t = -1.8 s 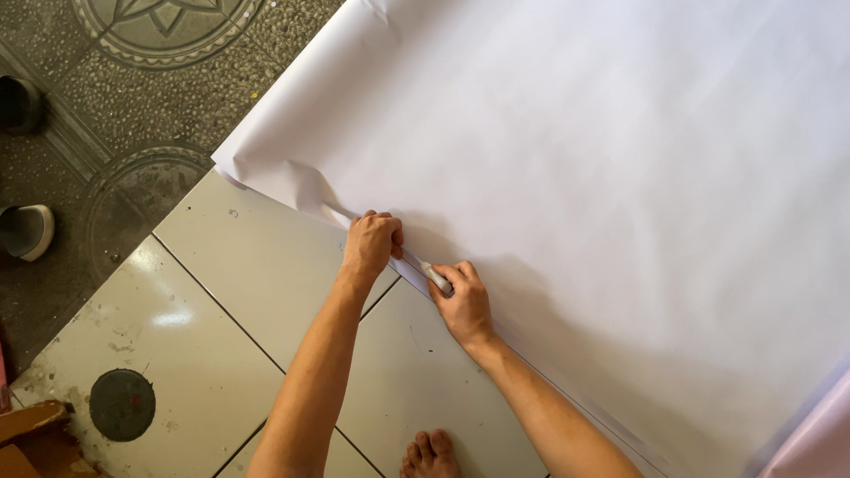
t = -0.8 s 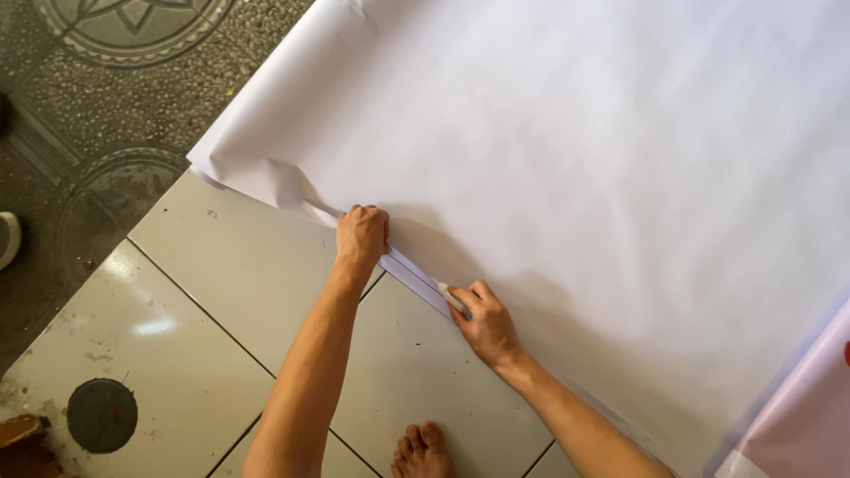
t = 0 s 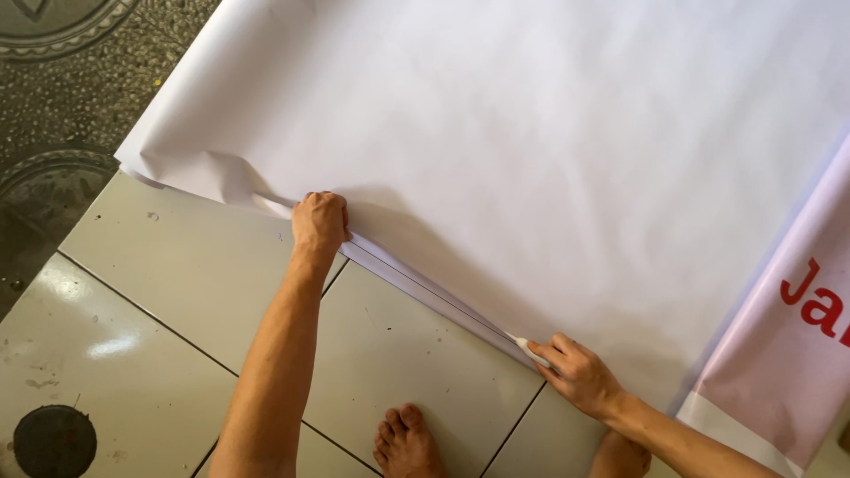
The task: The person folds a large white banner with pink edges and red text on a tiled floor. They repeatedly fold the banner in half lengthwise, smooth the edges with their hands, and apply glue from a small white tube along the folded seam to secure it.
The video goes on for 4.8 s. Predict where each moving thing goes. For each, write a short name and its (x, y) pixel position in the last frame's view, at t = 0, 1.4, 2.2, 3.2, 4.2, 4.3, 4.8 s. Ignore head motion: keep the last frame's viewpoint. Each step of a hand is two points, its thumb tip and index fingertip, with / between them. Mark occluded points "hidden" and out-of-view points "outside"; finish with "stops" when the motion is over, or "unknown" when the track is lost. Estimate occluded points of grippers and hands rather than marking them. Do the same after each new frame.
small white glue tube: (534, 351) (633, 394) (637, 389) (538, 426) stops
left hand: (336, 240)/(340, 228) (339, 214)/(346, 232) (336, 212)/(344, 233) (321, 228)/(344, 230) (325, 235)/(342, 228) (321, 234)/(342, 230) (340, 218)/(346, 225)
right hand: (538, 362)/(529, 344) (631, 402)/(624, 382) (652, 396)/(633, 381) (589, 426)/(580, 389) (550, 390)/(534, 366) (546, 388)/(529, 364) (440, 335)/(424, 302)

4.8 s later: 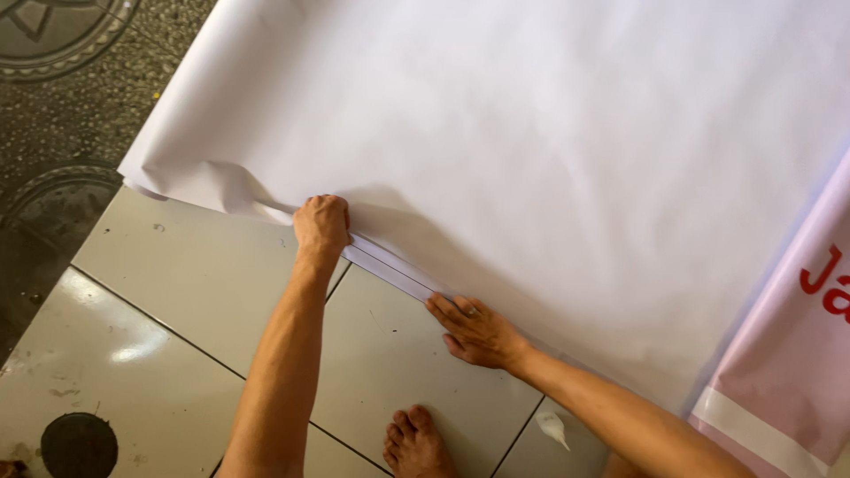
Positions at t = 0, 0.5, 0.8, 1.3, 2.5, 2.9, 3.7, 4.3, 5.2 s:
large white and pink banner with red text: (531, 170) (526, 158) (526, 159) (527, 151) (540, 164) (536, 170) (522, 179) (510, 169) (515, 177)
left hand: (343, 222)/(348, 229) (333, 222)/(344, 215) (340, 243)/(344, 242) (343, 263)/(349, 237) (368, 262)/(349, 240) (408, 307)/(416, 283) (477, 347)/(485, 320) (551, 381)/(570, 364) (525, 367)/(533, 351)
right hand: (447, 337)/(429, 304) (369, 301)/(356, 258) (365, 302)/(353, 255) (367, 306)/(355, 257) (432, 350)/(416, 308) (431, 351)/(417, 307) (508, 364)/(500, 338) (598, 408)/(594, 379) (559, 390)/(547, 359)

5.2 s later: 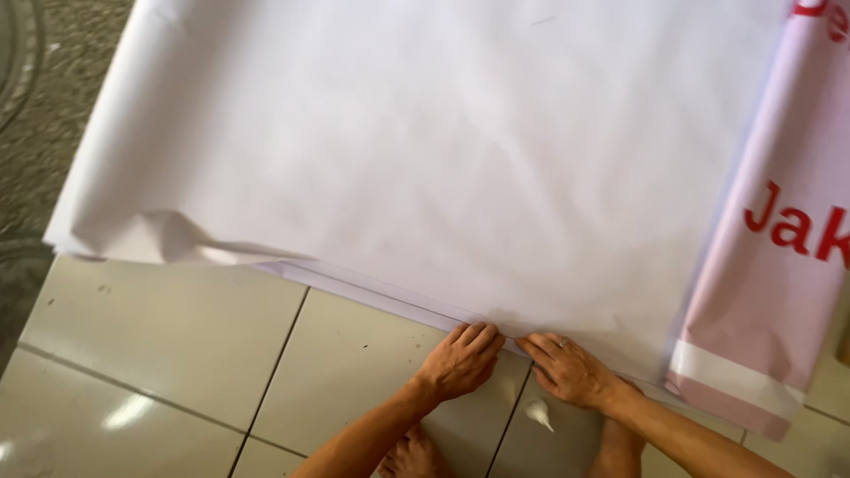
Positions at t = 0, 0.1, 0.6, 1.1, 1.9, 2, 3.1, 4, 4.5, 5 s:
small white glue tube: (538, 412) (538, 412) (538, 412) hidden hidden hidden hidden hidden (326, 258) (237, 221)
large white and pink banner with red text: (452, 170) (458, 174) (449, 146) (414, 121) (383, 108) (380, 108) (390, 106) (448, 116) (403, 93) (385, 95)
left hand: (494, 354)/(500, 337) (479, 351)/(487, 327) (344, 303)/(342, 287) (156, 260)/(167, 239) (192, 235)/(166, 223) (193, 235)/(170, 227) (197, 230)/(195, 219) (175, 231)/(189, 221) (177, 218)/(189, 215) (203, 228)/(197, 219)
right hand: (535, 369)/(518, 341) (514, 360)/(495, 333) (393, 331)/(372, 305) (304, 319)/(276, 285) (255, 301)/(232, 265) (246, 297)/(224, 261) (267, 306)/(239, 286) unknown

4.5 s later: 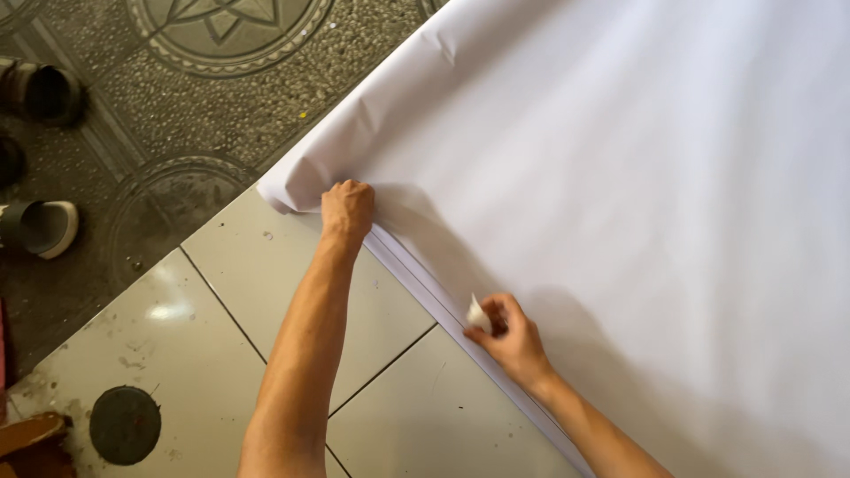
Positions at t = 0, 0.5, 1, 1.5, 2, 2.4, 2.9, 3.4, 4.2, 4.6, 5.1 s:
small white glue tube: (479, 317) (413, 239) (402, 242) (402, 242) (422, 263) (447, 289) (471, 309) (468, 323) (411, 372) stops
large white and pink banner with red text: (618, 197) (596, 189) (593, 188) (592, 188) (596, 191) (598, 191) (601, 194) (602, 196) (587, 192) (584, 185) (583, 182)
left hand: (356, 207)/(365, 208) (367, 222)/(367, 214) (368, 224)/(369, 215) (368, 224)/(368, 216) (367, 224)/(367, 214) (367, 221)/(368, 213) (366, 224)/(368, 210) (353, 218)/(364, 211) (354, 212)/(364, 210) (357, 209)/(369, 209) (365, 224)/(364, 222)
right hand: (468, 332)/(482, 309) (404, 246)/(409, 228) (400, 249)/(400, 231) (402, 251)/(400, 234) (421, 271)/(417, 254) (451, 299)/(443, 283) (471, 317)/(466, 300) (462, 332)/(461, 315) (425, 334)/(423, 299) (389, 290)/(384, 253) (380, 285)/(375, 241)

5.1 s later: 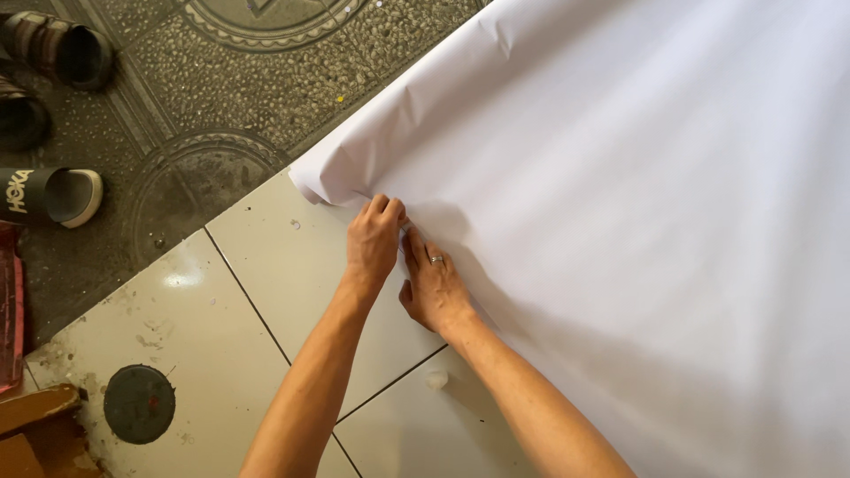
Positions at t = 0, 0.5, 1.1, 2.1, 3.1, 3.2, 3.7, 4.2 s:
small white glue tube: (437, 380) (437, 380) (437, 380) (437, 380) (460, 299) (447, 278) (437, 255) (443, 420)
large white and pink banner with red text: (637, 197) (641, 201) (657, 219) (686, 244) (634, 210) stops
left hand: (397, 221)/(397, 219) (401, 235)/(405, 222) (422, 250)/(405, 219) (425, 255)/(403, 222) (379, 278)/(359, 258) stops
right hand: (408, 286)/(407, 240) (407, 289)/(406, 242) (426, 317)/(430, 273) (497, 386)/(495, 351) (450, 300)/(456, 286) (438, 280)/(444, 266) (434, 261)/(436, 247) (446, 419)/(441, 405)

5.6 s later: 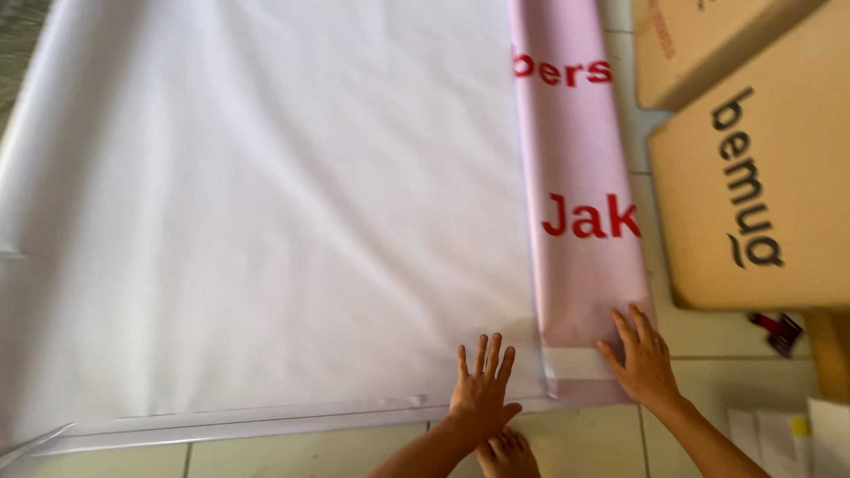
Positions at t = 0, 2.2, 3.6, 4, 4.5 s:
large white and pink banner with red text: (332, 206) (374, 179) (321, 178) (299, 190) (309, 191)
right hand: (598, 344)/(612, 310) (570, 400)/(598, 375) (348, 348)/(353, 343) (398, 390)/(393, 363) (415, 345)/(422, 346)

